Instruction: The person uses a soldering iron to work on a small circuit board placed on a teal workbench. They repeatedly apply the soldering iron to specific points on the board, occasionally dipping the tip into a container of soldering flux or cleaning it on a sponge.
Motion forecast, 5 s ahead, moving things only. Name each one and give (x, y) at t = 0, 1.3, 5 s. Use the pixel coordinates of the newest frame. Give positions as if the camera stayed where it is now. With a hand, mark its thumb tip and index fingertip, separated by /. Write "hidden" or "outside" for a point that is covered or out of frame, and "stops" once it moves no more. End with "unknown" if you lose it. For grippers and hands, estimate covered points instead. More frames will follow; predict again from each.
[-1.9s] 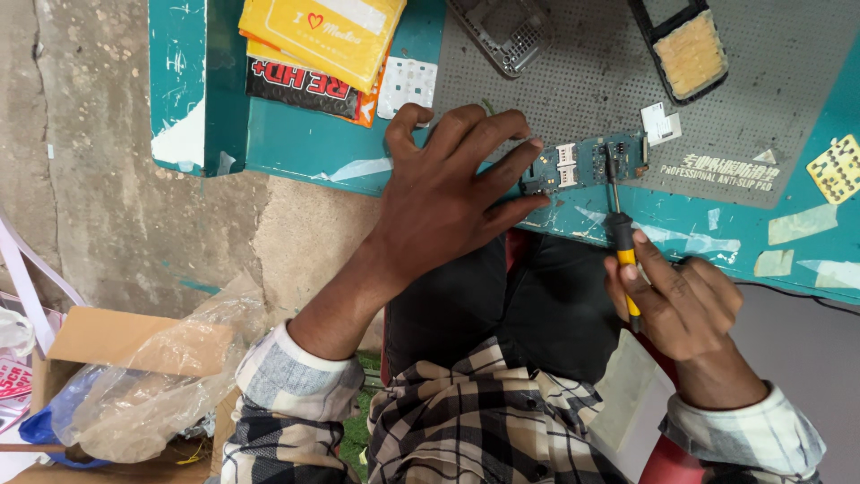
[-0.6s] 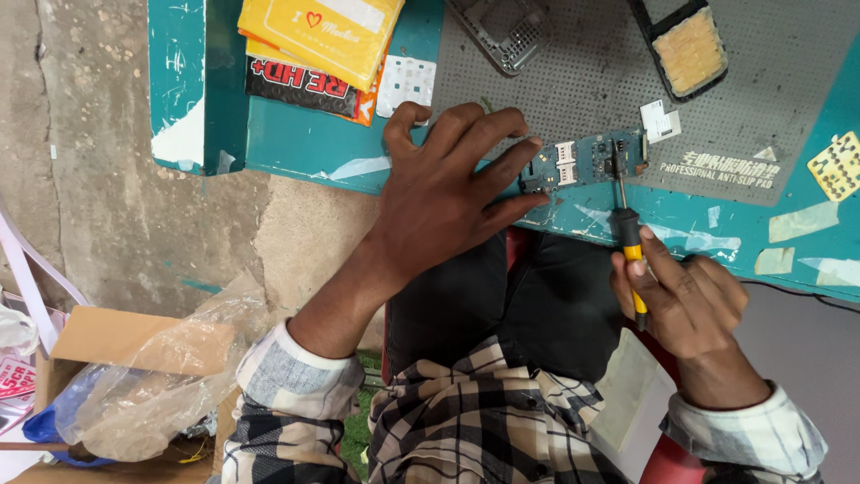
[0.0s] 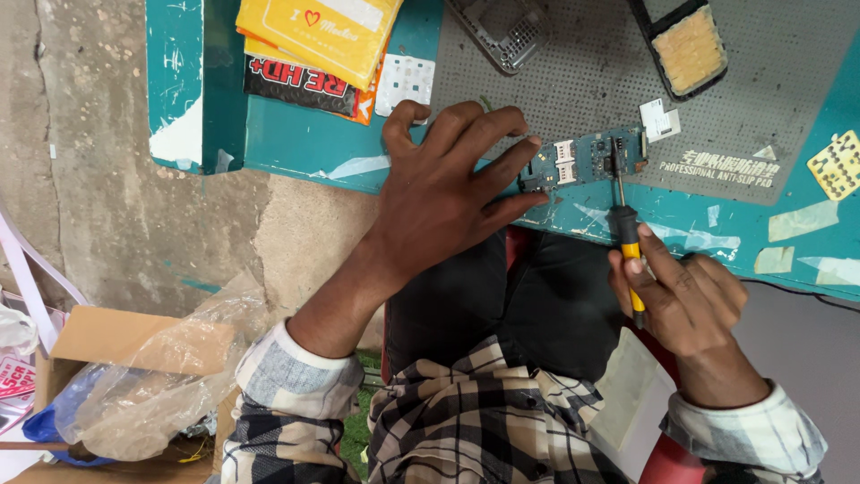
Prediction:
yellow and black soldering iron: (628, 235) (598, 205) (604, 202)
left hand: (533, 206)/(533, 149) (524, 178)/(515, 134) unknown
right hand: (620, 257)/(637, 260) (596, 219)/(610, 223) (599, 217)/(618, 227)

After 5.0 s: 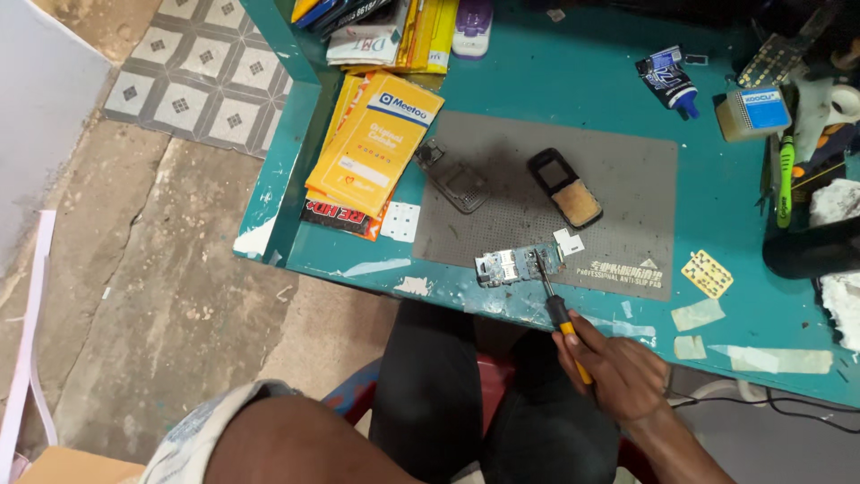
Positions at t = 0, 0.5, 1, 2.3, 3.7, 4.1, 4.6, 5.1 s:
yellow and black soldering iron: (562, 319) (562, 318) (562, 322) (562, 335) (570, 334) stops
right hand: (561, 333)/(575, 339) (560, 332)/(574, 341) (560, 338)/(575, 342) (561, 352)/(578, 359) (569, 349)/(585, 356) stops

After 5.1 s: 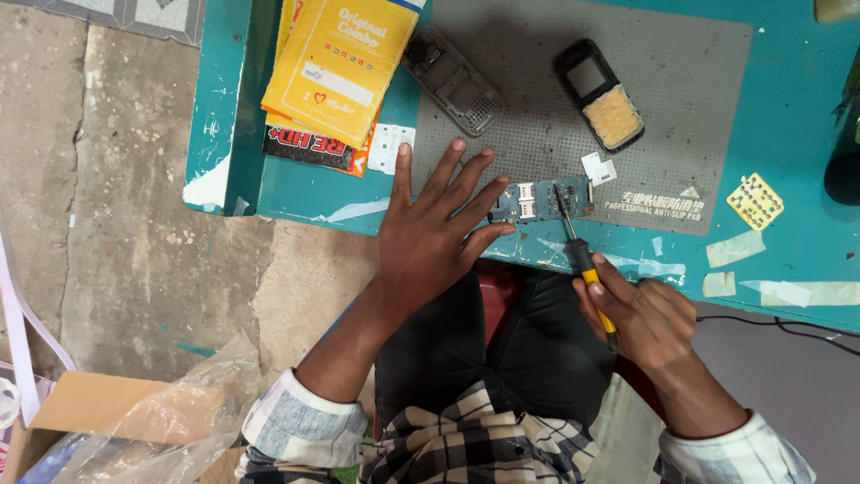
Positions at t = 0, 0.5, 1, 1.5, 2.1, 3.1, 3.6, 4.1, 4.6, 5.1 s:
left hand: (510, 235)/(504, 184) (509, 234)/(505, 182) (509, 234)/(505, 183) (509, 235)/(504, 184) (509, 233)/(504, 182) (508, 232)/(495, 173) (440, 187)/(434, 148) (439, 176)/(439, 156) (442, 173)/(439, 168) (453, 188)/(449, 193)

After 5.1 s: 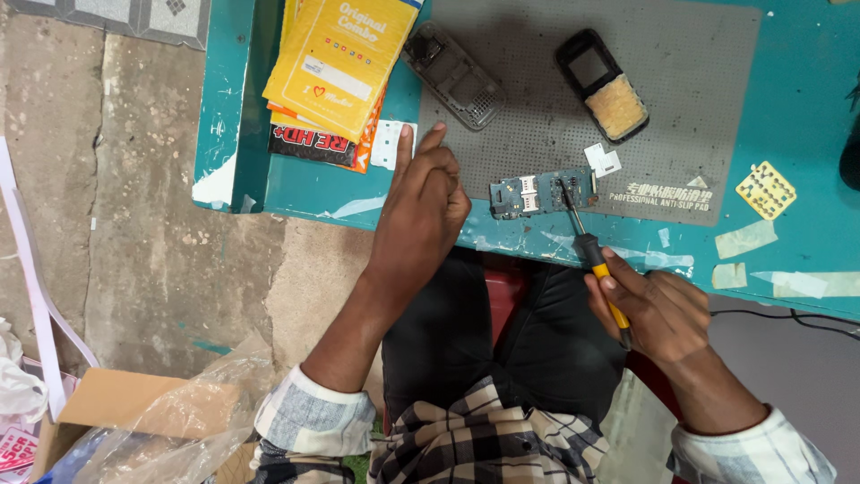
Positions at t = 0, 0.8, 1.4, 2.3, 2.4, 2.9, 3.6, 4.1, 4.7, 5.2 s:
left hand: (457, 183)/(454, 188) (457, 185)/(451, 187) (439, 209)/(442, 229) (420, 242)/(430, 247) (420, 242)/(431, 247) (432, 242)/(433, 250) (450, 199)/(452, 198) (453, 191)/(459, 182) (451, 183)/(458, 181) (455, 181)/(460, 180)

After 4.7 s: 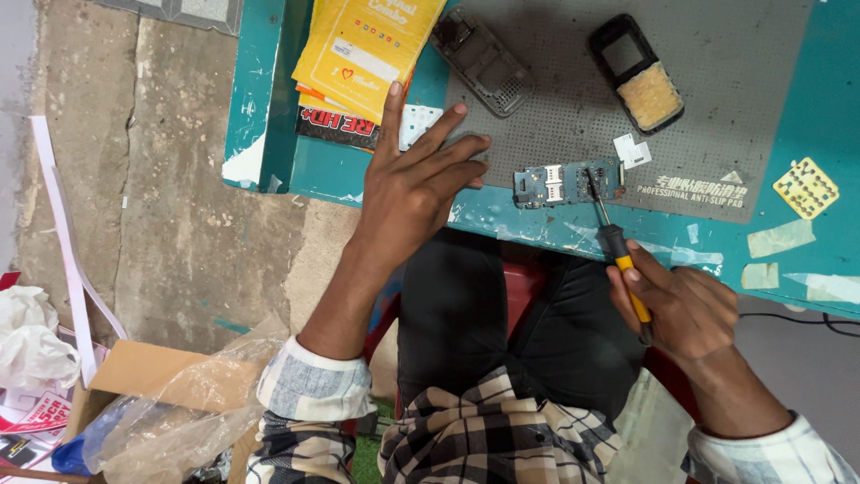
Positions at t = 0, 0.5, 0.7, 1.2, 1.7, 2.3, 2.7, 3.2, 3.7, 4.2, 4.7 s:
left hand: (473, 172)/(480, 170) (477, 169)/(483, 168) (475, 167)/(478, 169) (474, 170)/(472, 162) (470, 167)/(469, 159) (466, 168)/(469, 166) (473, 160)/(466, 164) (470, 167)/(467, 167) (473, 160)/(470, 155) (459, 174)/(466, 161) (453, 174)/(465, 162)

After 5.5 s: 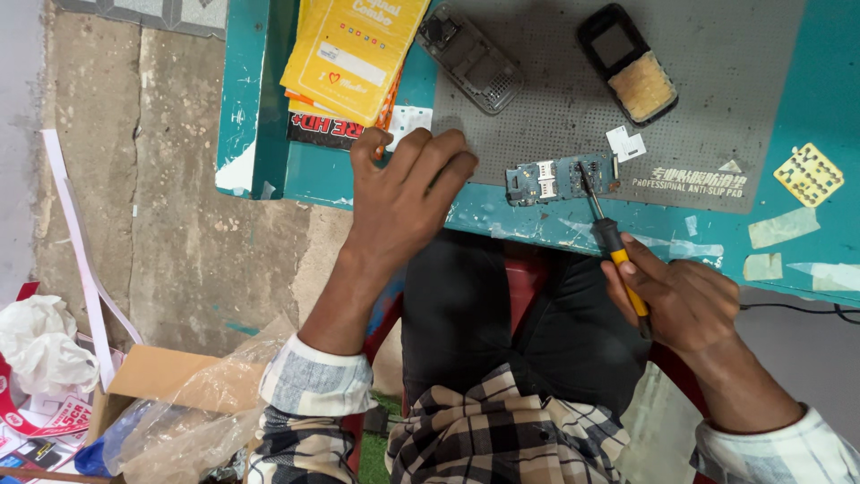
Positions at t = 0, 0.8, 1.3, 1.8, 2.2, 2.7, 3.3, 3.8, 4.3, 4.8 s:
left hand: (457, 170)/(466, 156) (452, 181)/(463, 158) (448, 182)/(462, 157) (446, 188)/(456, 162) (444, 208)/(450, 183) (428, 230)/(434, 206) (434, 237)/(428, 225) (440, 235)/(427, 227) stops

